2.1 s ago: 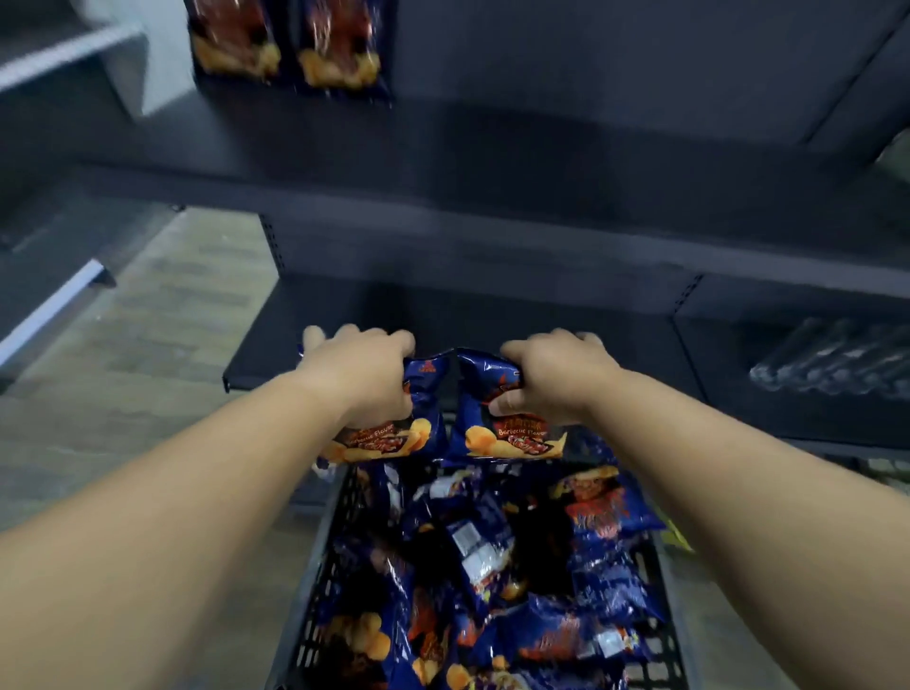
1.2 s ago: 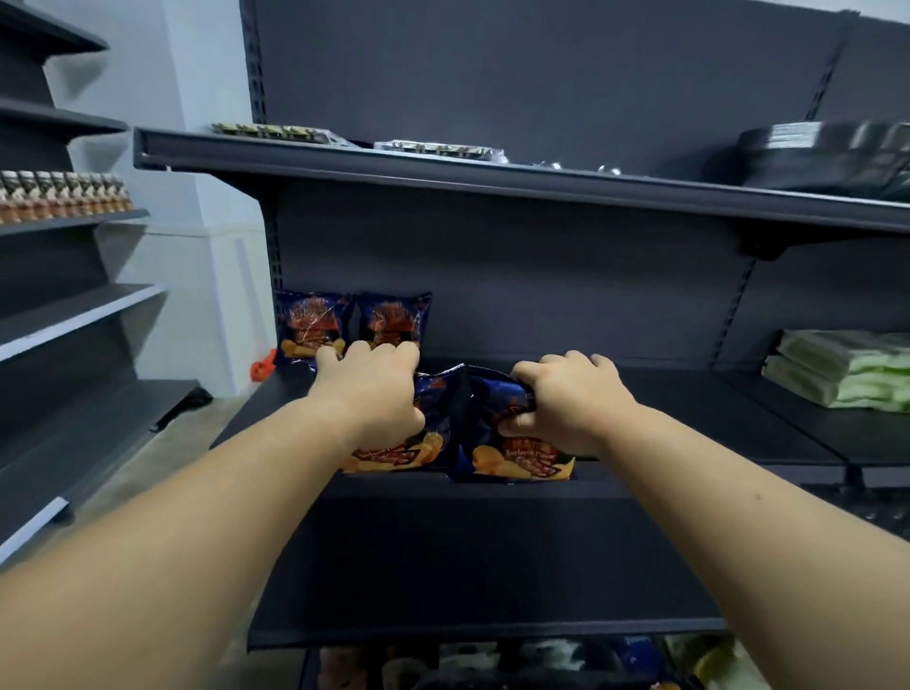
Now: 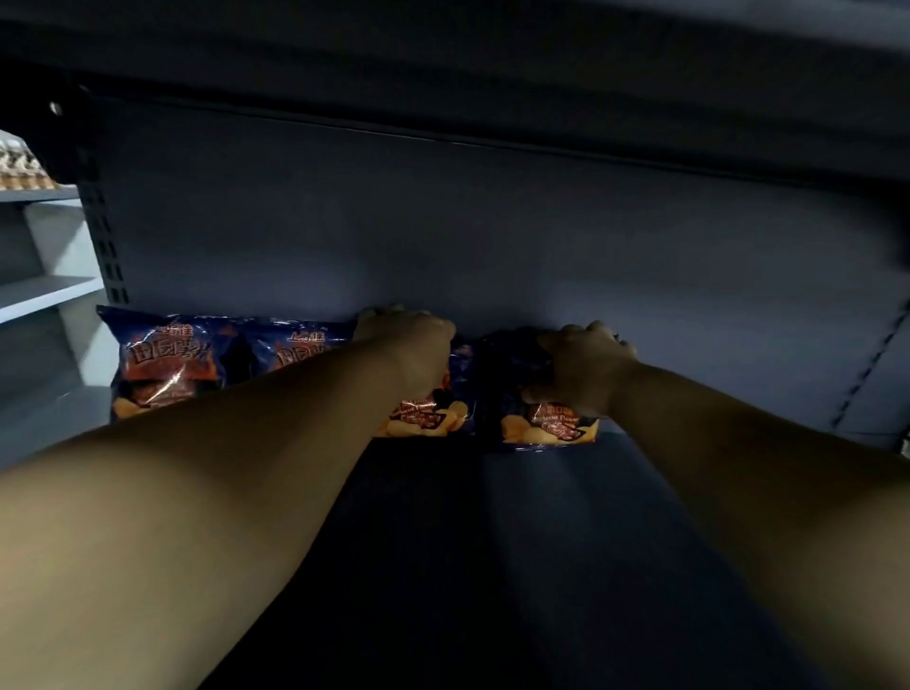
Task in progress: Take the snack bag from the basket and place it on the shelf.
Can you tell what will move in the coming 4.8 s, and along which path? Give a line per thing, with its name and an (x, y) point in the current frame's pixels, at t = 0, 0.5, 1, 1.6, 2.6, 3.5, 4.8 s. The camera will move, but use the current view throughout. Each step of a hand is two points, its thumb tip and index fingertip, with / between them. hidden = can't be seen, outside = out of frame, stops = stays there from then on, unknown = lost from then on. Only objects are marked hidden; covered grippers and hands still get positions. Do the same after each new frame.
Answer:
left hand: (425, 356)/(444, 335) (421, 359)/(452, 333) (428, 368)/(450, 320) (495, 400)/(487, 352) outside outside outside
right hand: (516, 384)/(526, 337) (508, 388)/(531, 338) (510, 384)/(539, 325) (527, 399)/(555, 332) outside outside outside

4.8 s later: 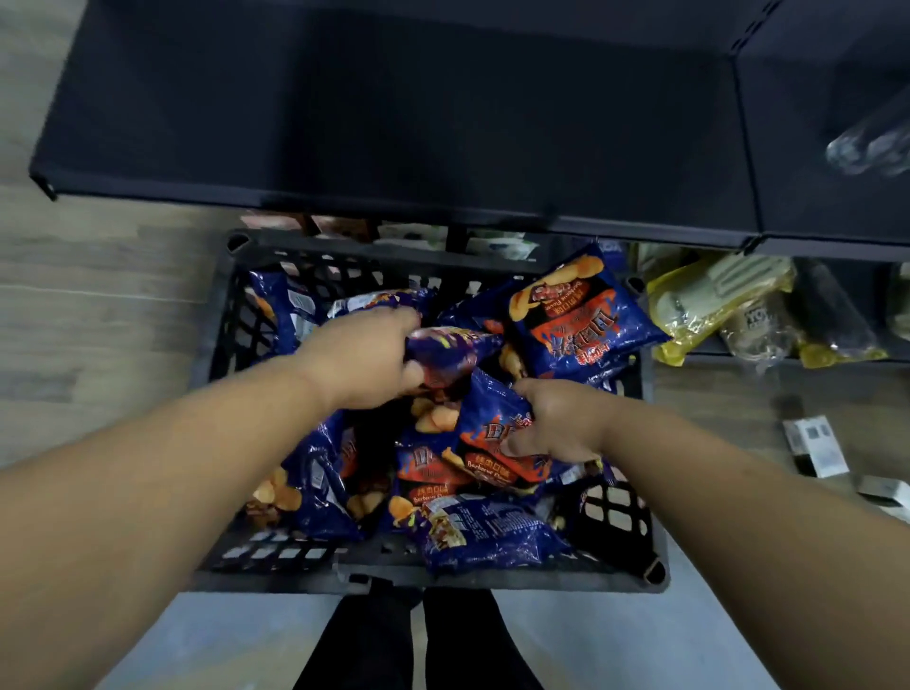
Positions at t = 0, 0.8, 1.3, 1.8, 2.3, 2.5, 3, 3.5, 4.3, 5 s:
blue snack bag: (444, 353) (384, 423) (379, 442) (374, 418) (441, 190) outside hidden hidden outside outside
blue snack bag: (498, 434) (475, 435) (472, 437) (477, 430) (732, 187) outside hidden hidden outside outside
left hand: (422, 360)/(416, 328) (408, 367)/(401, 317) (416, 438)/(403, 353) (398, 404)/(386, 365) (526, 124)/(477, 24) outside unknown
right hand: (496, 447)/(507, 379) (478, 440)/(493, 379) (478, 445)/(492, 386) (484, 436)/(498, 365) (697, 213)/(708, 120) outside unknown

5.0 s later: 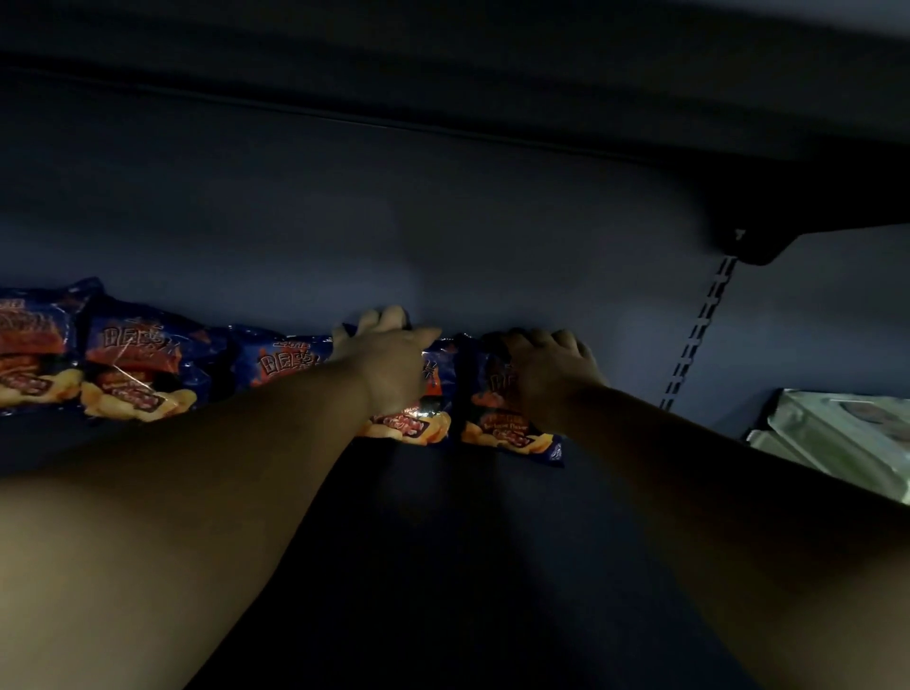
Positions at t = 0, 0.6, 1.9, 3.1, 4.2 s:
left hand: (421, 378)/(439, 316) (431, 374)/(428, 295) outside outside outside
right hand: (505, 381)/(496, 323) (480, 385)/(493, 320) outside outside outside

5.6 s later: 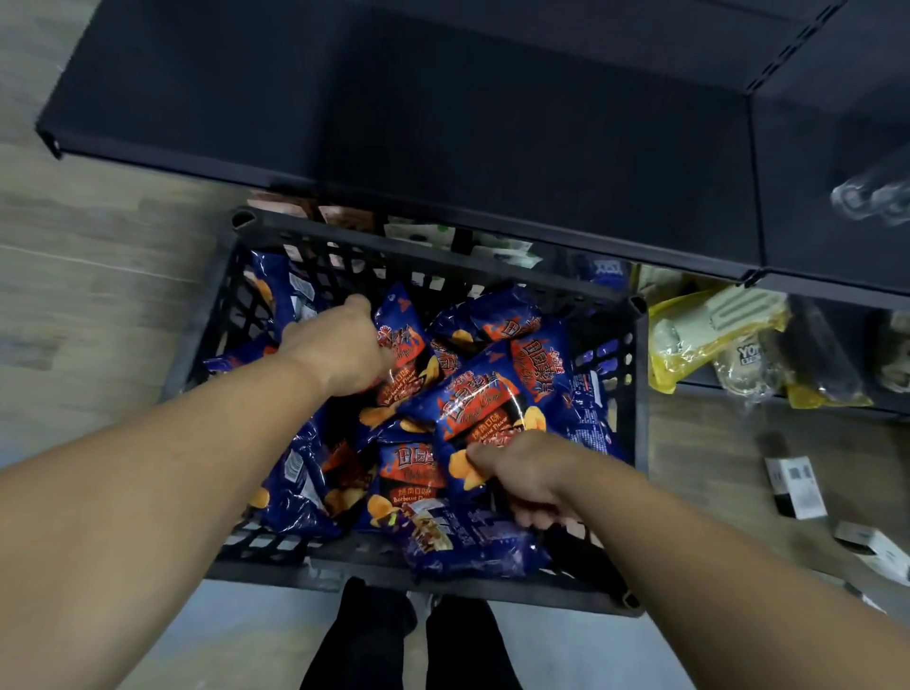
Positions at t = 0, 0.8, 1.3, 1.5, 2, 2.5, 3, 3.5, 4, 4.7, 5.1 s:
blue snack bag: (395, 363) (384, 358) (440, 229) (553, 92) hidden outside outside outside outside outside outside
blue snack bag: (481, 413) (484, 429) (600, 266) (812, 131) hidden hidden outside outside outside outside outside
left hand: (395, 345)/(362, 320) (390, 346)/(373, 302) (444, 185)/(441, 151) outside unknown
right hand: (473, 437)/(505, 489) (473, 439)/(464, 377) (603, 253)/(623, 173) (872, 102)/outside unknown

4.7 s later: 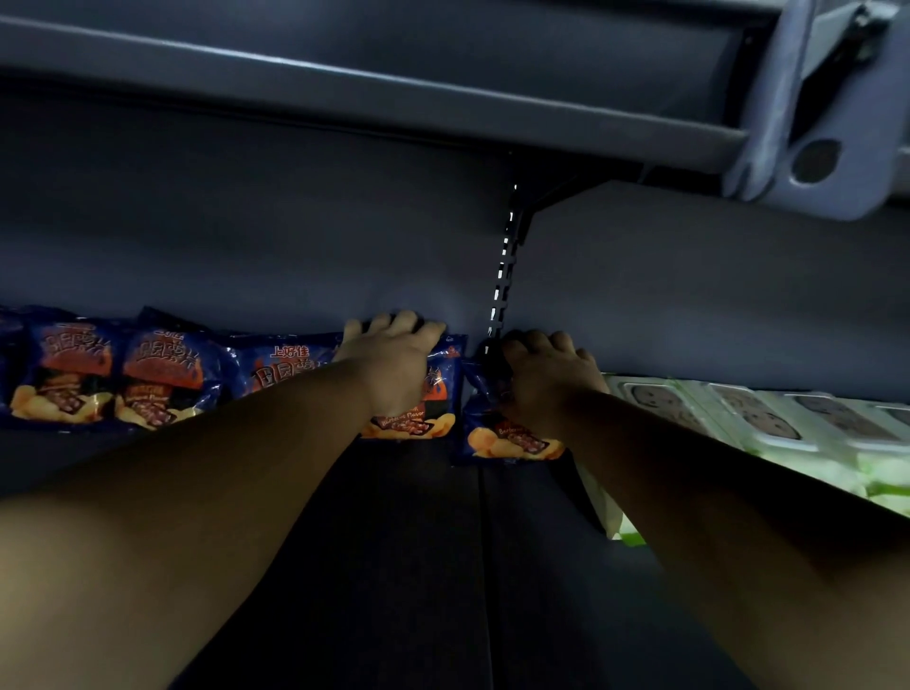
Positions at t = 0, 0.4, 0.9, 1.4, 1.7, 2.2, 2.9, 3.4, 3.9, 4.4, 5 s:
left hand: (414, 375)/(442, 311) (439, 374)/(441, 307) (431, 462)/(418, 372) outside unknown
right hand: (488, 390)/(500, 338) (489, 394)/(502, 333) (472, 465)/(491, 386) outside/(445, 678) unknown

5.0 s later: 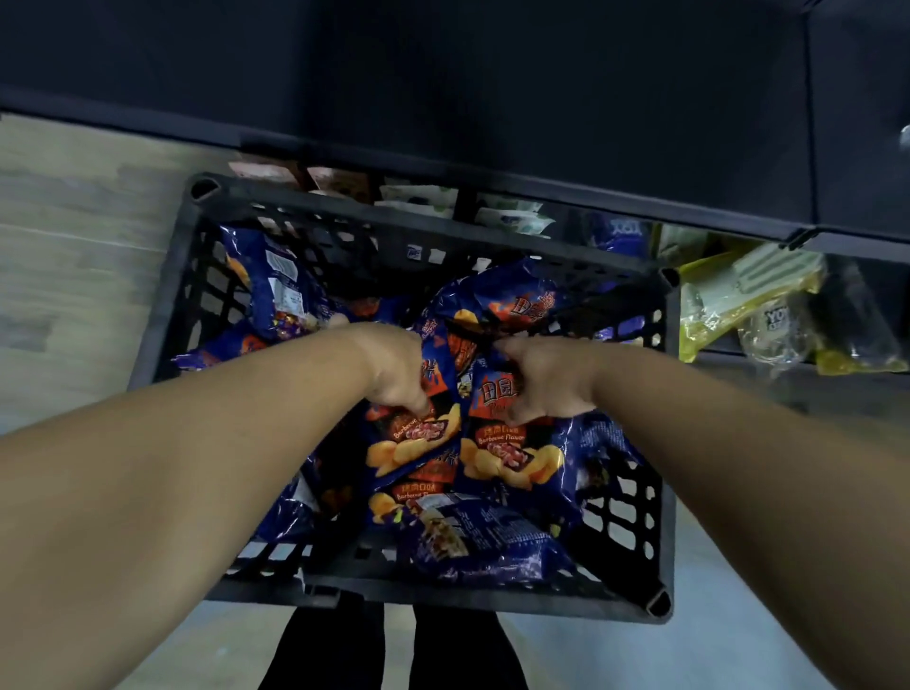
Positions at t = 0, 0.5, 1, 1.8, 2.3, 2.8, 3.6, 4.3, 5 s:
blue snack bag: (415, 410) (412, 392) (316, 221) hidden hidden hidden hidden hidden hidden
blue snack bag: (512, 427) (533, 410) (577, 215) hidden hidden hidden hidden hidden hidden
left hand: (429, 410)/(407, 355) (414, 391)/(428, 320) (317, 197)/(338, 110) unknown
right hand: (504, 420)/(493, 342) (519, 420)/(525, 364) (578, 217)/(546, 119) unknown

